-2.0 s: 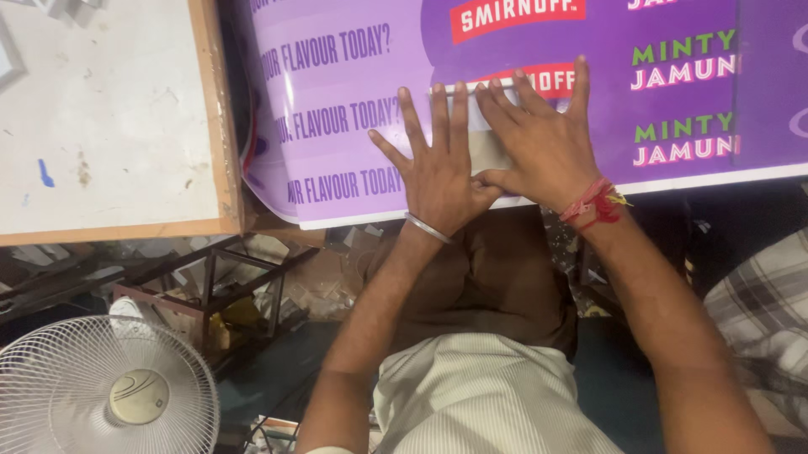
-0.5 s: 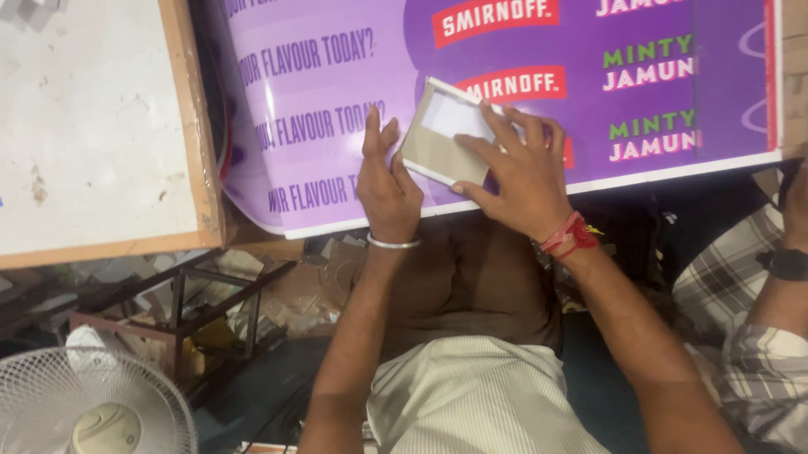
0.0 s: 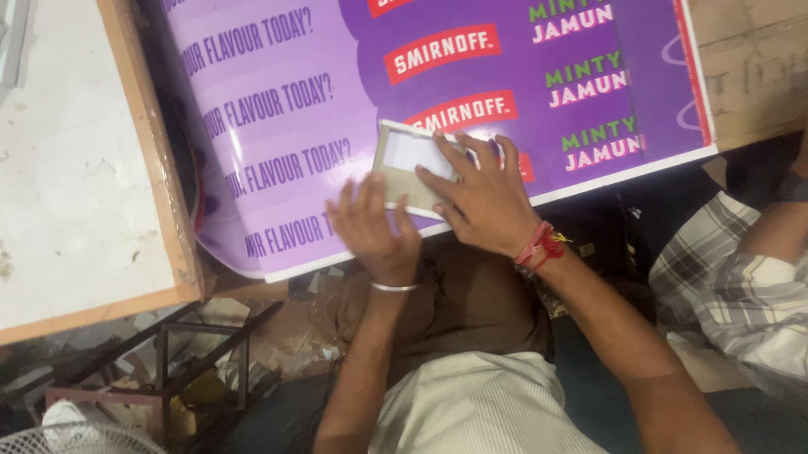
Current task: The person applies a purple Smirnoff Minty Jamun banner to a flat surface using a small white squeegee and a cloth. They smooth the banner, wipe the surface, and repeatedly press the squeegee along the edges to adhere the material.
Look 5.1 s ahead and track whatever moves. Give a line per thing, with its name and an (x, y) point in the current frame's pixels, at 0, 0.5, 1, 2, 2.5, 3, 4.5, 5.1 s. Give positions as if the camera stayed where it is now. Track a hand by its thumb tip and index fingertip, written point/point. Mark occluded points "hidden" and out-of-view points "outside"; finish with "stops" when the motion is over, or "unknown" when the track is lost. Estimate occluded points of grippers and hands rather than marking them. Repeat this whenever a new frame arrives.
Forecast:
white-edged shallow cardboard box: (418, 170) (417, 178) (421, 180) (434, 192) (437, 188) (442, 187) (435, 181) (426, 184)
left hand: (400, 193)/(376, 174) (438, 217)/(410, 199) (376, 195)/(335, 171) (376, 191)/(385, 169) (406, 192)/(395, 149) (431, 181)/(415, 127) (391, 183)/(372, 188) (374, 187)/(360, 189)
right hand: (440, 209)/(423, 172) (448, 204)/(425, 182) (429, 235)/(426, 185) (479, 215)/(412, 156) (472, 230)/(441, 130) (480, 223)/(431, 134) (474, 217)/(431, 132) (464, 219)/(431, 137)

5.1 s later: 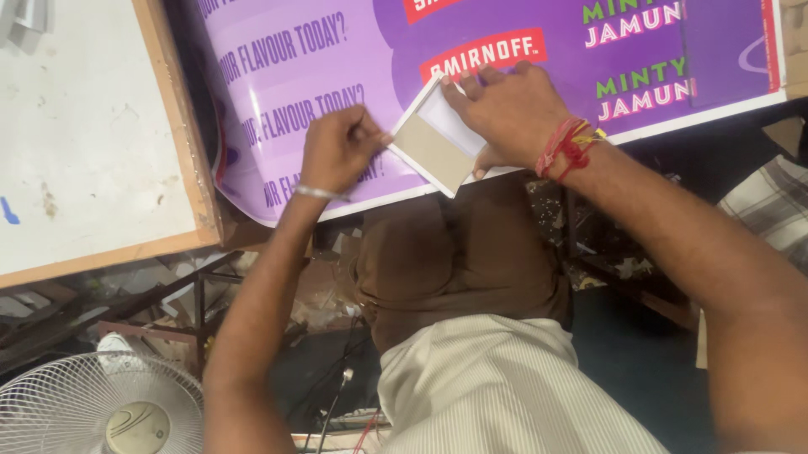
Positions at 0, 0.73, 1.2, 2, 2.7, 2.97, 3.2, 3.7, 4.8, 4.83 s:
white-edged shallow cardboard box: (444, 136) (443, 123) (453, 107) (460, 110) (453, 115) (449, 111) (426, 185) outside (393, 75) (394, 76)
left hand: (389, 139)/(376, 141) (384, 143)/(372, 116) (407, 144)/(383, 96) (434, 140)/(412, 114) (421, 152)/(408, 123) (346, 117)/(322, 99) (344, 108)/(332, 101) (345, 109)/(342, 108) (358, 131)/(352, 94) (365, 133)/(358, 96)
right hand: (484, 176)/(452, 84) (428, 191)/(441, 172) (447, 159)/(461, 156) (478, 160)/(446, 153) (476, 158)/(461, 160) (461, 167)/(457, 161) (441, 220)/(446, 211) outside (414, 135)/(426, 117) (415, 134)/(427, 117)

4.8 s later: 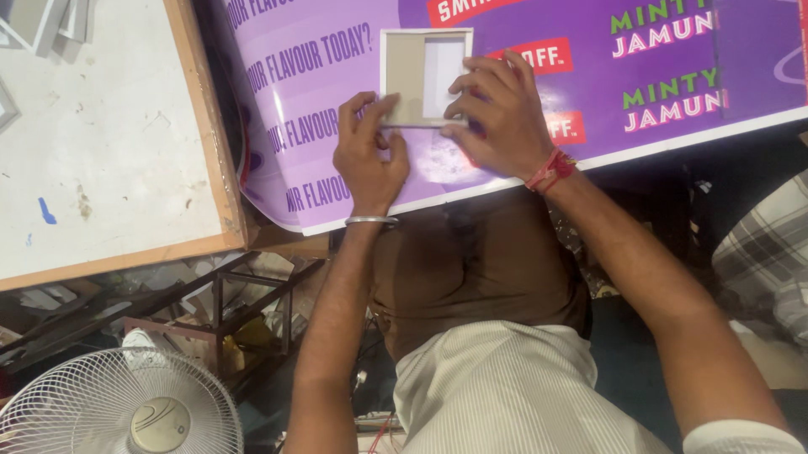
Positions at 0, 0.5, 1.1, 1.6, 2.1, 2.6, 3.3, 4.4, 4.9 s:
white-edged shallow cardboard box: (427, 78) (420, 75) (416, 81) (420, 82) (431, 85) (435, 87) (389, 250) hidden hidden
left hand: (395, 132)/(392, 96) (417, 128)/(411, 122) (412, 135)/(416, 136) (426, 133)/(429, 129) (431, 130)/(391, 82) (393, 119)/(397, 91) (378, 93)/(376, 86) (404, 103)/(397, 93) (402, 111)/(397, 99)
right hand: (444, 135)/(456, 119) (449, 126)/(464, 122) (458, 121)/(463, 124) (456, 123)/(464, 122) (454, 127)/(458, 123) (450, 140)/(449, 125) (447, 273)/(435, 270) (393, 187)/(370, 157) (397, 191)/(375, 160)

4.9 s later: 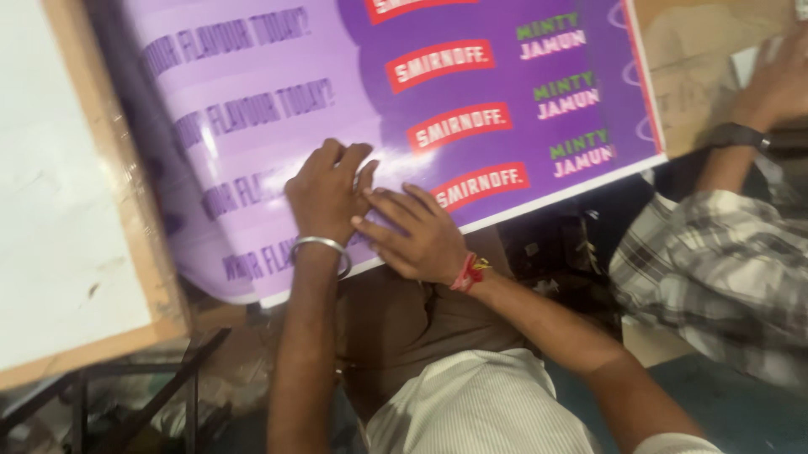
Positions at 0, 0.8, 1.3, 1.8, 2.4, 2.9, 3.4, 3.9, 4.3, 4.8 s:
left hand: (373, 163)/(368, 152) (371, 164)/(361, 152) (380, 154)/(371, 147) (380, 156)/(374, 151) (383, 159)/(376, 159) (384, 156)/(390, 137) (445, 170)/(455, 157) (467, 155)/(475, 143) (466, 173)/(450, 197) (456, 167)/(450, 162)
right hand: (374, 245)/(355, 217) (373, 256)/(359, 218) (391, 281)/(375, 256) (448, 327)/(438, 319) (432, 282)/(430, 278) (436, 301)/(431, 300) (419, 303)/(401, 276) (420, 282)/(409, 280) (425, 293)/(412, 289) (395, 291)/(390, 282)

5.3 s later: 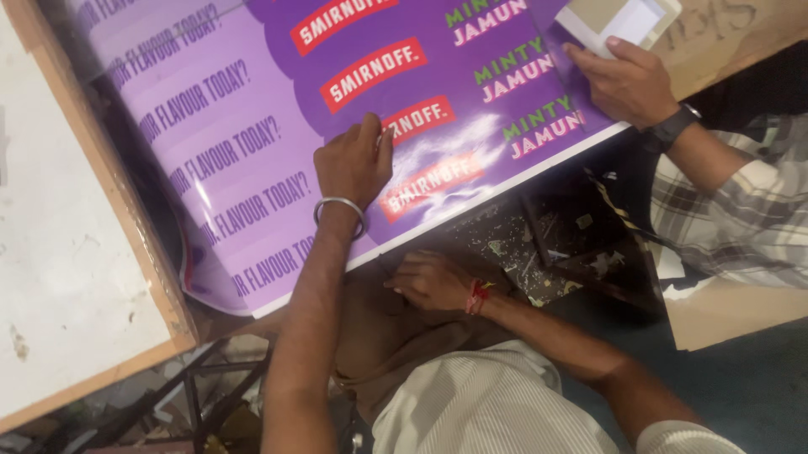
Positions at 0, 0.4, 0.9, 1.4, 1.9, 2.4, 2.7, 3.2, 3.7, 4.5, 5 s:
brown shallow cardboard box with window: (619, 18) (619, 18) (619, 18) (619, 18) (619, 18) (619, 18) (619, 18) (619, 18) (507, 87) (430, 141) (423, 138)
left hand: (388, 134)/(373, 138) (385, 131)/(369, 136) (375, 132)/(361, 138) (372, 133)/(357, 141) (371, 134)/(356, 141) (370, 133)/(355, 141) (369, 134)/(354, 139) (372, 133)/(356, 139) (377, 130)/(362, 136) (379, 182)/(390, 155) (385, 192)/(383, 169)
right hand: (400, 292)/(392, 286) (400, 272)/(394, 268) (405, 262)/(401, 259) (407, 259)/(404, 255) (407, 258)/(404, 254) (408, 258)/(405, 252) (409, 257)/(406, 250) (410, 257)/(408, 253) (493, 117)/(507, 86) (419, 182)/(430, 163) (418, 184)/(430, 166)

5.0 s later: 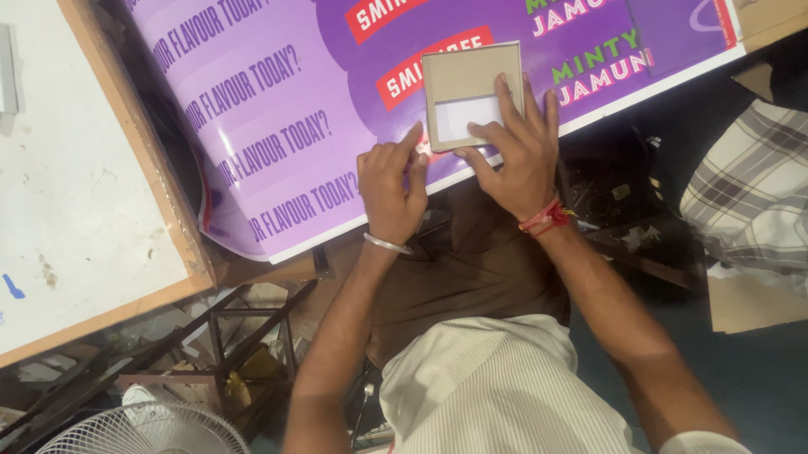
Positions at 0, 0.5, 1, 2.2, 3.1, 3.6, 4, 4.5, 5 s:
brown shallow cardboard box with window: (473, 96) (472, 92) (472, 89) (462, 100) (428, 118) (462, 89) (479, 88) stops
crumpled off-white cloth: hidden hidden hidden outside outside (359, 164) (432, 131) (421, 122) (437, 116)
left hand: (421, 156)/(421, 130) (429, 133)/(423, 110) (454, 158)/(428, 114) (438, 151)/(422, 126) (394, 172)/(365, 137) (347, 190)/(312, 179) (478, 146)/(473, 120) (432, 159)/(445, 137) (463, 167)/(482, 139)
right hand: (457, 150)/(473, 131) (463, 143)/(438, 126) (453, 144)/(441, 130) outside (548, 39)/(549, 12) (458, 146)/(458, 124) (492, 138)/(496, 140) (493, 128)/(496, 139) (488, 137)/(498, 137)

